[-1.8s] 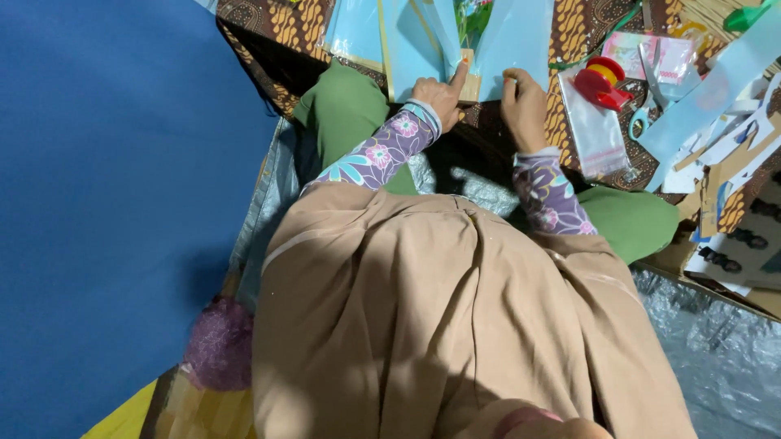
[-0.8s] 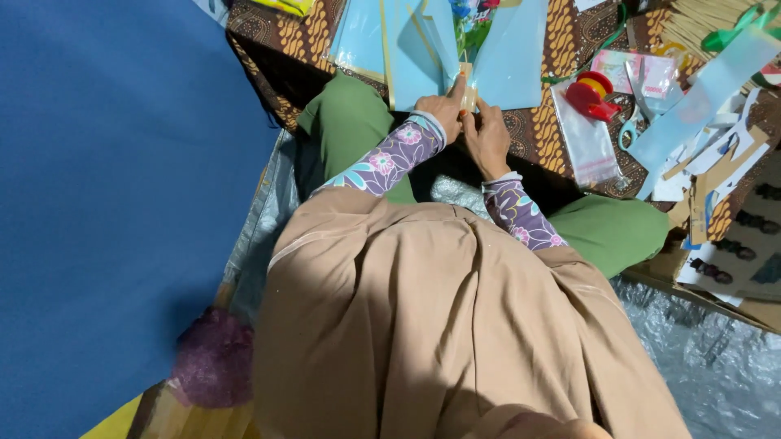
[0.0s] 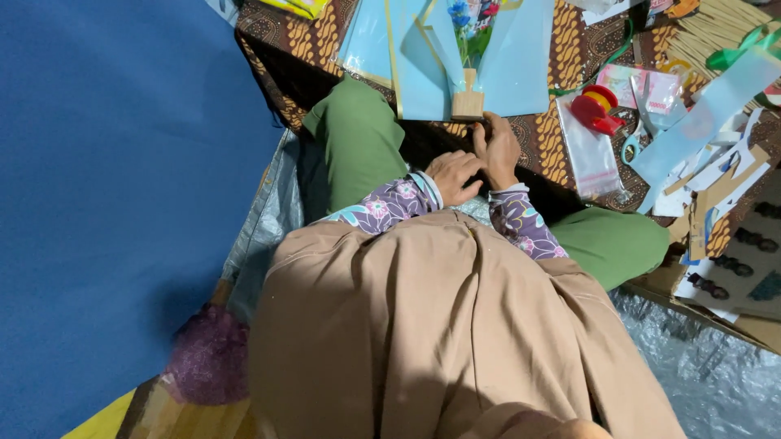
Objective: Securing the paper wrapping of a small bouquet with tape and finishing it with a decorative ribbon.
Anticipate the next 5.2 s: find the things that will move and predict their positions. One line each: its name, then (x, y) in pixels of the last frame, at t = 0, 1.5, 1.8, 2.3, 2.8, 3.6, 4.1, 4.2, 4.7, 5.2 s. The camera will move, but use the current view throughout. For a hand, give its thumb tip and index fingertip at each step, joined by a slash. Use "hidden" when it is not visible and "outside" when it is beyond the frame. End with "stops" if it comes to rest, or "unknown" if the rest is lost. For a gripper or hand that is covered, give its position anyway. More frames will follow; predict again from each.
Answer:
small flower bouquet in light blue wrapping: (470, 44) (477, 34) (476, 31) (477, 25) (476, 27) (476, 38) (491, 32) (501, 30) (524, 31) (530, 26)
left hand: (481, 183)/(485, 166) (482, 143)/(487, 95) (483, 143)/(484, 94) (483, 144)/(486, 94) (481, 146)/(483, 95) (462, 107)/(446, 83) (486, 108)/(461, 82) (500, 107)/(467, 78) (504, 115)/(483, 71) (502, 109)/(491, 71)
right hand: (478, 126)/(486, 115) (512, 87)/(509, 56) (509, 67)/(509, 41) (531, 12)/(535, 23) (506, 30)/(531, 31) (480, 90)/(501, 81) (485, 109)/(511, 82) (489, 113)/(507, 87) (510, 104)/(520, 80) (527, 88)/(528, 76)

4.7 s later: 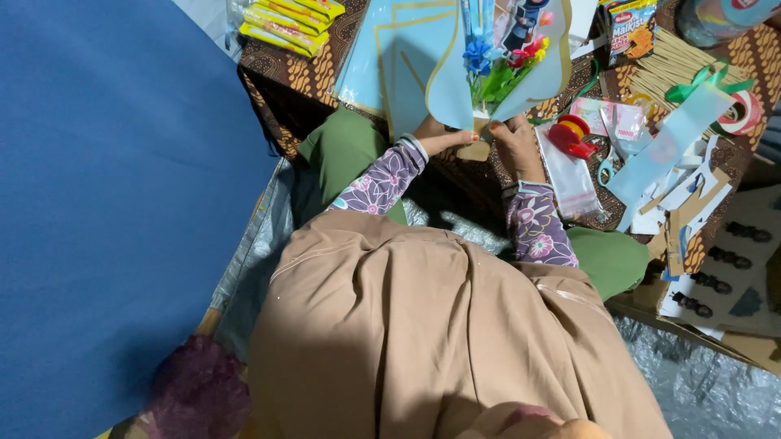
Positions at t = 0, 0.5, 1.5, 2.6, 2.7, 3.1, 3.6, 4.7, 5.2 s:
small flower bouquet in light blue wrapping: (498, 67) (503, 63) (501, 59) (508, 70) (514, 72) (511, 79) (516, 82) (496, 65) (485, 62)
right hand: (489, 130)/(496, 109) (503, 116)/(503, 106) (499, 113)/(506, 115) (563, 70)/(561, 59) (575, 54)/(569, 46) (578, 59)/(572, 57) (577, 68)/(576, 64) (557, 86)/(554, 80) (535, 121)/(538, 93)

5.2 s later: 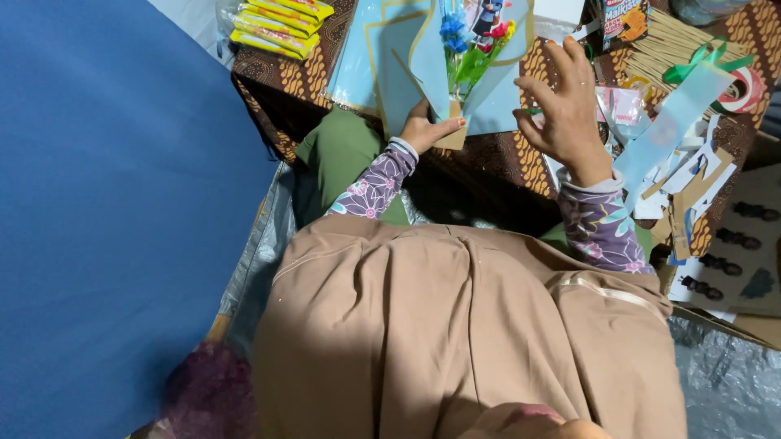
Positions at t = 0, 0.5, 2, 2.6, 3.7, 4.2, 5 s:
small flower bouquet in light blue wrapping: (469, 55) (475, 56) (494, 57) (512, 45) (516, 43) (510, 40) (492, 43)
left hand: (461, 124)/(449, 101) (463, 125)/(453, 103) (476, 125)/(458, 104) (439, 110)/(456, 76) (475, 126)/(467, 84) (488, 114)/(474, 97) (472, 108)/(467, 100)
right hand: (521, 110)/(521, 81) (516, 86)/(512, 48) (474, 120)/(478, 124) (500, 117)/(504, 132) (505, 110)/(505, 123) (494, 113)/(496, 116) (484, 105)/(484, 106)

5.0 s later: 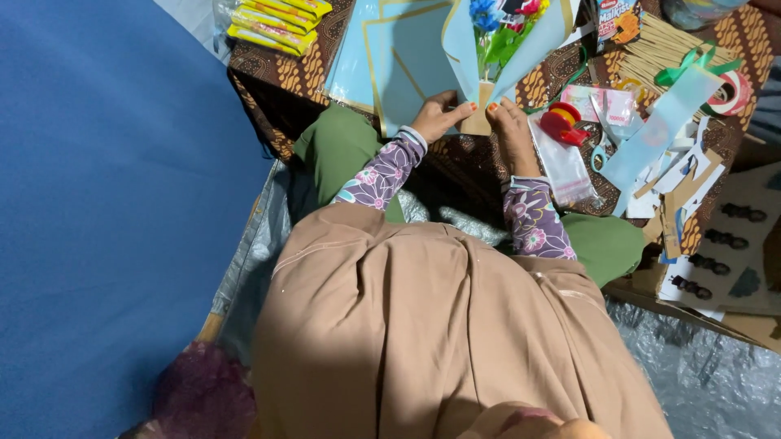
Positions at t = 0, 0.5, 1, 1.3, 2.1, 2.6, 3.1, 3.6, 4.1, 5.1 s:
small flower bouquet in light blue wrapping: (499, 41) (476, 67) (454, 75) stops
red tape dispenser with yellow roll: (563, 123) (563, 123) (563, 123) (563, 123) (563, 123) (563, 123) (561, 142) stops
left hand: (475, 107)/(470, 99) (460, 128)/(445, 122) (442, 139)/(429, 116) (438, 143)/(433, 125) (498, 181)/(498, 164) (538, 145)/(560, 111) (547, 145)/(570, 119) (539, 147)/(559, 128) (544, 143)/(560, 131) (545, 142)/(562, 123)
right hand: (489, 104)/(489, 105) (469, 120)/(468, 132) (455, 128)/(459, 133) (457, 132)/(462, 127) (504, 138)/(504, 131) (602, 147)/(604, 140) (591, 144)/(589, 141) (588, 148)/(585, 154) (587, 149)/(604, 171) (586, 162)/(601, 174)

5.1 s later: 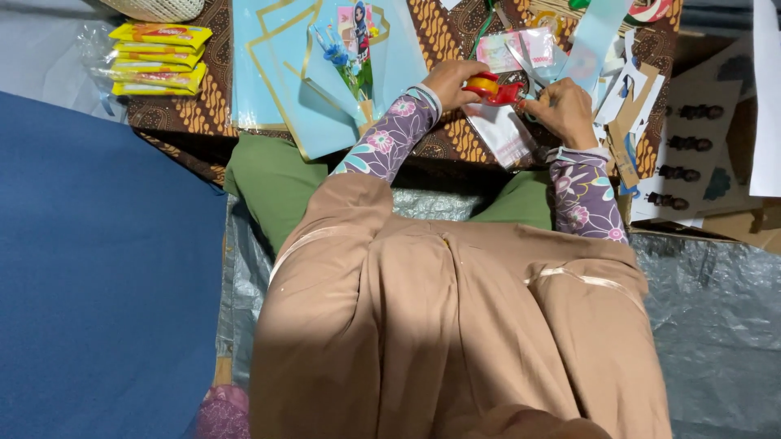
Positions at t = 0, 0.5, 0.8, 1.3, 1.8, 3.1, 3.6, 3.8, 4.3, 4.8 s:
red tape dispenser with yellow roll: (491, 89) (486, 74) stops
strip of clear tape: hidden hidden hidden (376, 133) (377, 135) (365, 109) (368, 112) stops
left hand: (477, 99)/(488, 73) (494, 105)/(495, 46) (437, 162)/(434, 139) (363, 130)/(368, 115) (367, 134)/(366, 129) (350, 116)/(352, 113) (352, 121)/(355, 117) (353, 121)/(355, 116) stops
right hand: (525, 106)/(544, 113) (586, 72)/(566, 94) (478, 102)/(482, 122) (374, 120)/(376, 133) (392, 138)/(389, 138) (380, 101)/(384, 85) (383, 105)/(386, 92) (383, 107)/(388, 97) (388, 105)/(387, 102) (389, 106)/(387, 107)

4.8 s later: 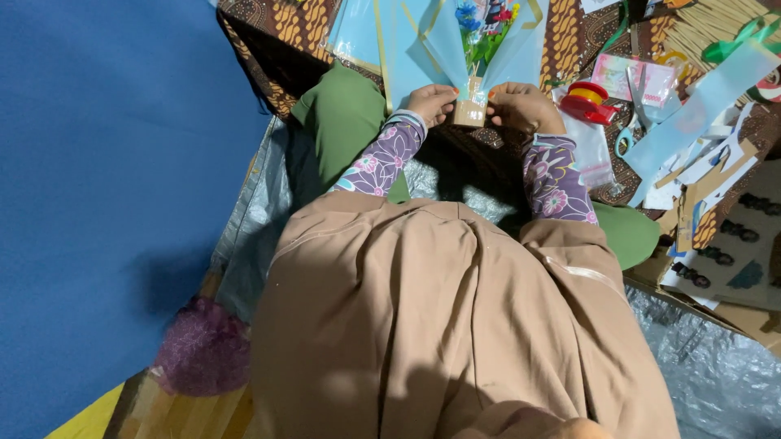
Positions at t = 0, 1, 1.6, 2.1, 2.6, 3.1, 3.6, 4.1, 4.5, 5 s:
small flower bouquet in light blue wrapping: (478, 46) (476, 43) (482, 49) (522, 38) (524, 26) (527, 42) (504, 48) (456, 16) (506, 33) (522, 48)
left hand: (454, 95)/(453, 93) (437, 106)/(442, 83) (470, 123)/(459, 97) (486, 116)/(477, 93) (492, 104)/(485, 78) (497, 120)/(491, 84) (507, 125)/(489, 103) (486, 98)/(446, 90) (502, 114)/(490, 107) (499, 122)/(493, 99)
right hand: (494, 96)/(491, 97) (505, 107)/(503, 92) (478, 119)/(488, 102) (494, 120)/(515, 98) (503, 107)/(526, 84) (497, 113)/(508, 97) (489, 124)/(501, 96) (548, 182)/(550, 169) (715, 409)/(650, 344) outside

